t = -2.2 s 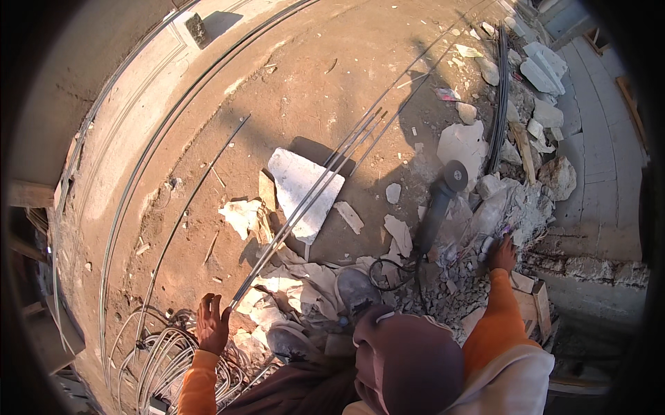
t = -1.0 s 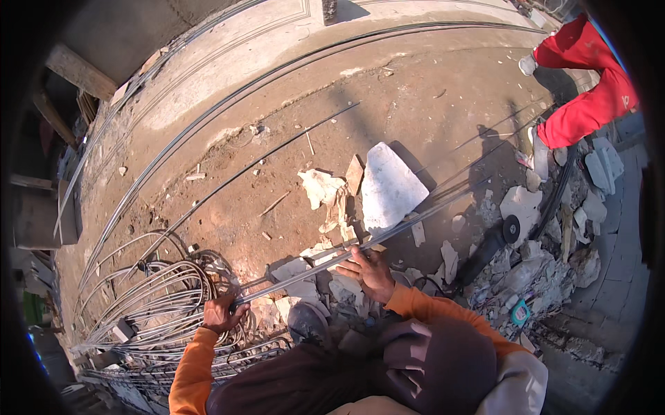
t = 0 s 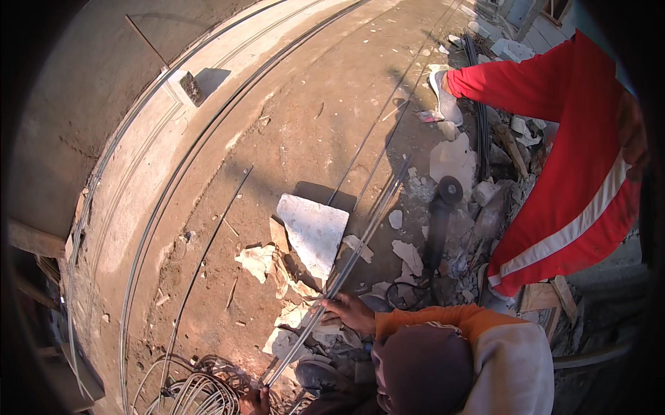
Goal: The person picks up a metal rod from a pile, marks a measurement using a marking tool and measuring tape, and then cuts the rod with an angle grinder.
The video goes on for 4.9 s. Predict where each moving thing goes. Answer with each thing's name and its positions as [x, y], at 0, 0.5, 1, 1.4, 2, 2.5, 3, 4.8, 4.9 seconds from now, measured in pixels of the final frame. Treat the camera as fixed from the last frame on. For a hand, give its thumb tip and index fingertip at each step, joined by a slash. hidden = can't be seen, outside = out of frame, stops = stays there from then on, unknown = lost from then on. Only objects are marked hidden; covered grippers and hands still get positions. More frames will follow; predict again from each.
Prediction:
bundle of short steel rods: [341, 280] [351, 178] [340, 154] [320, 176] [353, 108] [496, 118] [491, 135] [471, 84] [471, 84]
left hand: [266, 390]/[265, 393] [280, 308]/[280, 325] [350, 135]/[339, 174] [327, 101]/[328, 134] [356, 63]/[357, 73] [264, 283]/[267, 285] [272, 325]/[272, 321] [254, 357]/[253, 353] [263, 356]/[262, 352]
right hand: [324, 300]/[320, 304] [320, 273]/[301, 273] [316, 242]/[310, 238] [291, 278]/[297, 256] [335, 219]/[335, 225] [491, 185]/[486, 195] [495, 171]/[491, 180] [478, 153]/[479, 151] [449, 149]/[449, 145]

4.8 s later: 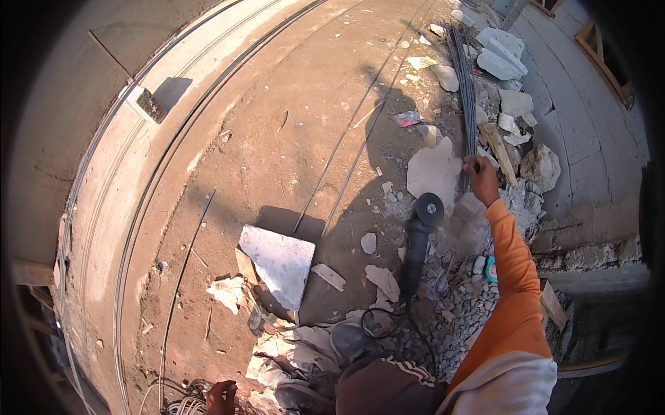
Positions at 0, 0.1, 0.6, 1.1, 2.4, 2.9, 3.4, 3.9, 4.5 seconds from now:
pair of long steel rods: [359, 130] [359, 130] [359, 130] [359, 130] [347, 149] [352, 141] [361, 127] [340, 109] [341, 131]
single long steel rod: [175, 293] [175, 293] [175, 293] [153, 349] [200, 288] stops
left hand: [238, 383]/[237, 379] [245, 385]/[244, 381] [256, 386]/[256, 377] [250, 390]/[247, 383] [268, 373]/[269, 369] [272, 370]/[273, 365] [272, 368]/[273, 364] [265, 374]/[267, 368] [262, 387]/[262, 382]
right hand: [470, 167]/[471, 165] [435, 172]/[436, 166] [191, 271]/[191, 266] [196, 259]/[189, 259] [339, 168]/[345, 180] [340, 170]/[352, 168] [336, 176]/[340, 179] [322, 146]/[326, 147] [335, 149]/[336, 151]

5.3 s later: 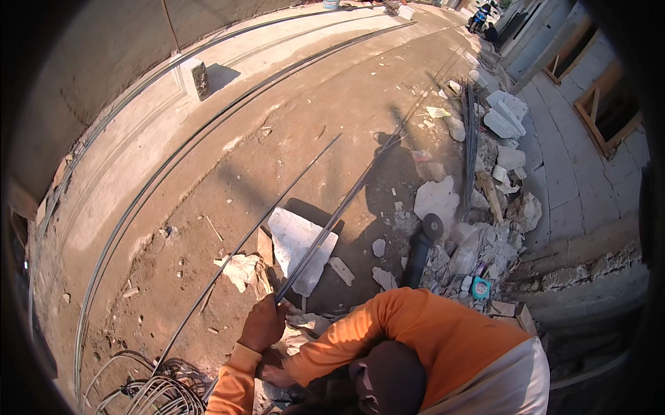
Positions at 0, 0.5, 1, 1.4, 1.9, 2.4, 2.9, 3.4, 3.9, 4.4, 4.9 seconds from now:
pair of long steel rods: [335, 220] [314, 242] [298, 252] [286, 264] [246, 317] [221, 357] [217, 353] [223, 348] [222, 346] [218, 353] [203, 367]
single long steel rod: [229, 259] [229, 259] [229, 259] [229, 259] [229, 259] [229, 259] [229, 259] [229, 259] [154, 327] [174, 384] [188, 397]
left hand: [287, 300]/[277, 305] [239, 327]/[240, 341] [192, 389]/[186, 385] [159, 409]/outside outside [175, 397]/[184, 406] [179, 392]/[184, 385] [182, 399]/[182, 388] [182, 396]/[183, 386] [181, 394]/[177, 382] [181, 393]/[176, 379]
right hand: [241, 361]/[237, 370] [279, 344]/[277, 338] [338, 219]/[344, 207] [315, 210]/[311, 192] [266, 291]/[273, 282] [276, 286]/[281, 279] [276, 284]/[280, 278] [224, 274]/[218, 266] [209, 237]/[212, 230] [223, 319]/[221, 316] [222, 338]/[217, 336]

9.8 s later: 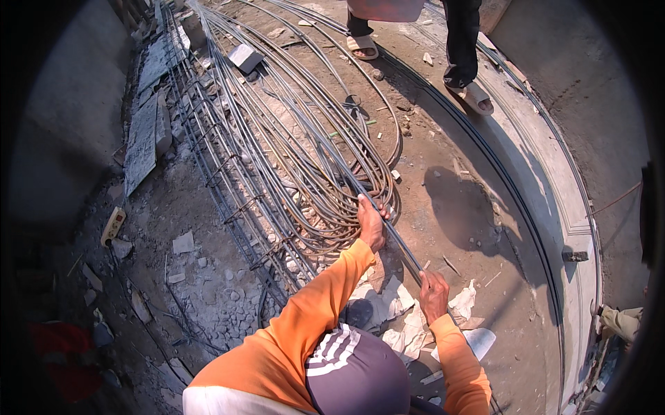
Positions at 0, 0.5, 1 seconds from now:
pair of long steel rods: [398, 239] [399, 244] [407, 270]
single long steel rod: [400, 238] [402, 244] [409, 269]
left hand: [359, 193]/[373, 200] [358, 188]/[371, 192] [342, 178]/[351, 184]
right hand: [423, 275]/[424, 273] [419, 276]/[423, 268] [426, 310]/[444, 296]

